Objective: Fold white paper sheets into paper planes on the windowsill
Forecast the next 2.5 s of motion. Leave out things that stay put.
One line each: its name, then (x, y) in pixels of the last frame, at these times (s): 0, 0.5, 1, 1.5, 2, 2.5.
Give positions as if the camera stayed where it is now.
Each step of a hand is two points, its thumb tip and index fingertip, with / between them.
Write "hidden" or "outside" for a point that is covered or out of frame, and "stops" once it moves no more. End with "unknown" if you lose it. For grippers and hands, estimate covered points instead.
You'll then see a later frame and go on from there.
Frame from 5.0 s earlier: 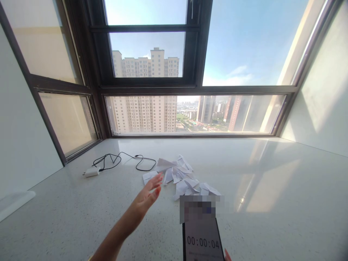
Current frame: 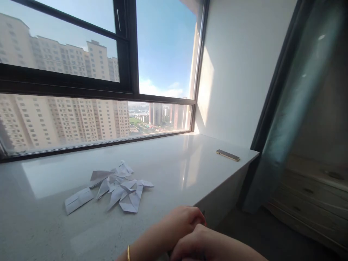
pile of folded white papers: (115, 188) (115, 188) (115, 188) (115, 188) (115, 188) (85, 197)
left hand: (203, 229)/(209, 229) (106, 220)/(114, 217) (79, 206)/(80, 196) (89, 203)/(93, 188) (81, 192)/(87, 179) (80, 188)/(76, 179)
right hand: outside (116, 201)/(114, 210) (123, 175)/(122, 179) (135, 175)/(135, 169) (127, 171)/(133, 163) (88, 196)/(87, 187)

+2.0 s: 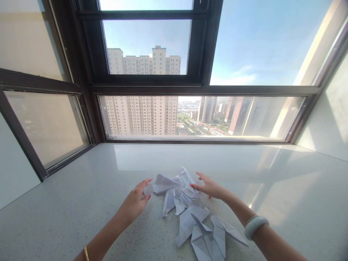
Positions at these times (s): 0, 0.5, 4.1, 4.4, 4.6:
pile of folded white papers: (188, 207) (153, 207) (139, 193) (139, 194) (141, 203)
left hand: (149, 195)/(153, 181) (147, 189)/(144, 176) (130, 182)/(124, 179) (133, 184)/(127, 177) (137, 180)/(137, 176)
right hand: (191, 185)/(195, 173) (152, 198)/(151, 185) (153, 167)/(158, 163) (143, 175)/(143, 173) (138, 181)/(138, 179)

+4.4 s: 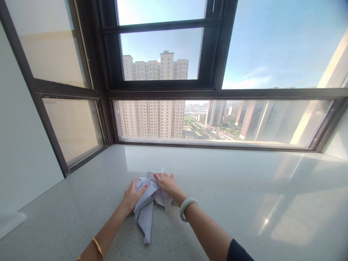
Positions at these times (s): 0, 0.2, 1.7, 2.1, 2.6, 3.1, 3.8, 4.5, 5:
pile of folded white papers: (151, 196) (153, 205) (199, 197) stops
creased white origami paper: hidden hidden hidden (182, 215) (182, 215) (182, 215) (179, 215) (200, 212) (203, 208)
left hand: (145, 185)/(139, 178) (149, 182)/(149, 177) (158, 174)/(160, 164) (187, 215)/(194, 202) outside/(198, 234) (167, 197)/(167, 192) (167, 198)/(165, 197) (183, 205)/(175, 186) (188, 208)/(193, 209)
right hand: (154, 177)/(154, 176) (150, 183)/(150, 181) (239, 173)/(234, 167) (235, 199)/(224, 183) (221, 208)/(216, 189) (212, 212)/(206, 199) (225, 199)/(223, 194) (190, 218)/(188, 198) (193, 209)/(193, 193)

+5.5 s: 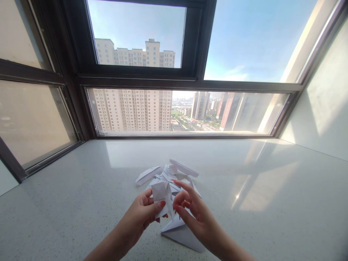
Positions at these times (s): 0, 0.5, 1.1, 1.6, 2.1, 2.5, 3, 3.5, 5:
creased white origami paper: (163, 198) (170, 204) (168, 205) (165, 201) (170, 199) (171, 196) (171, 207) (171, 203) (170, 207)
left hand: (167, 203)/(170, 191) (166, 203)/(175, 201) (175, 218)/(170, 204) (171, 213)/(156, 214) (171, 209)/(162, 195) (167, 201)/(158, 188) (175, 222)/(178, 199) (174, 212)/(178, 205) (170, 204)/(175, 196)
right hand: (178, 207)/(173, 185) (175, 205)/(183, 208) (174, 211)/(176, 202) (180, 211)/(172, 189) (177, 209)/(179, 206) (177, 207)/(175, 201) (178, 207)/(175, 207) (178, 210)/(175, 192) (178, 203)/(176, 196)

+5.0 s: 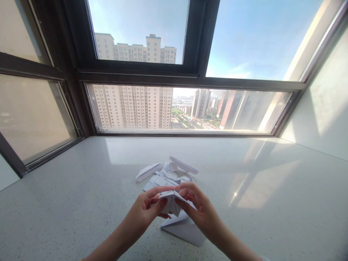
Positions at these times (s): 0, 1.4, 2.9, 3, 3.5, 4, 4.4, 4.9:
creased white origami paper: (171, 202) (162, 191) (175, 179) (174, 184) (167, 206) (171, 194) (171, 208) (174, 199)
left hand: (171, 199)/(175, 192) (162, 193)/(161, 196) (160, 186)/(160, 177) (161, 188)/(162, 179) (170, 198)/(173, 198) (164, 191)/(168, 192) (168, 199)/(169, 214) (161, 194)/(167, 178)
right hand: (178, 199)/(176, 192) (175, 193)/(168, 186) (187, 180)/(179, 176) (186, 182)/(178, 181) (168, 202)/(169, 207) (184, 187)/(175, 186) (179, 206)/(174, 209) (185, 196)/(185, 201)

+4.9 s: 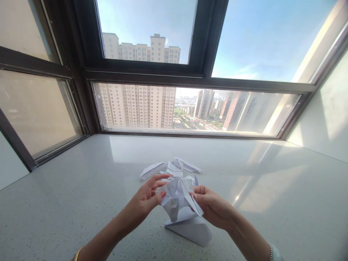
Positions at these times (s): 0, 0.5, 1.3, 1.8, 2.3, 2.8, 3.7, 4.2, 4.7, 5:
creased white origami paper: (179, 199) (181, 198) (177, 207) (180, 191) (180, 196) (176, 197) (172, 207) (171, 208) (170, 201) (163, 183)
left hand: (166, 193)/(172, 177) (175, 211)/(175, 203) (179, 210)/(166, 199) (170, 193)/(169, 193) (173, 197)/(168, 193) (163, 183)/(168, 187) (164, 188)/(162, 189) (169, 196)/(164, 185) (168, 190)/(161, 174) (159, 184)/(162, 175)
right hand: (191, 196)/(190, 200) (189, 196)/(190, 202) (185, 203)/(175, 201) (191, 183)/(182, 180) (187, 190)/(180, 190) (186, 192)/(178, 189) (175, 202)/(179, 204) (172, 202)/(179, 203) (176, 197)/(180, 186) (177, 176)/(178, 167)

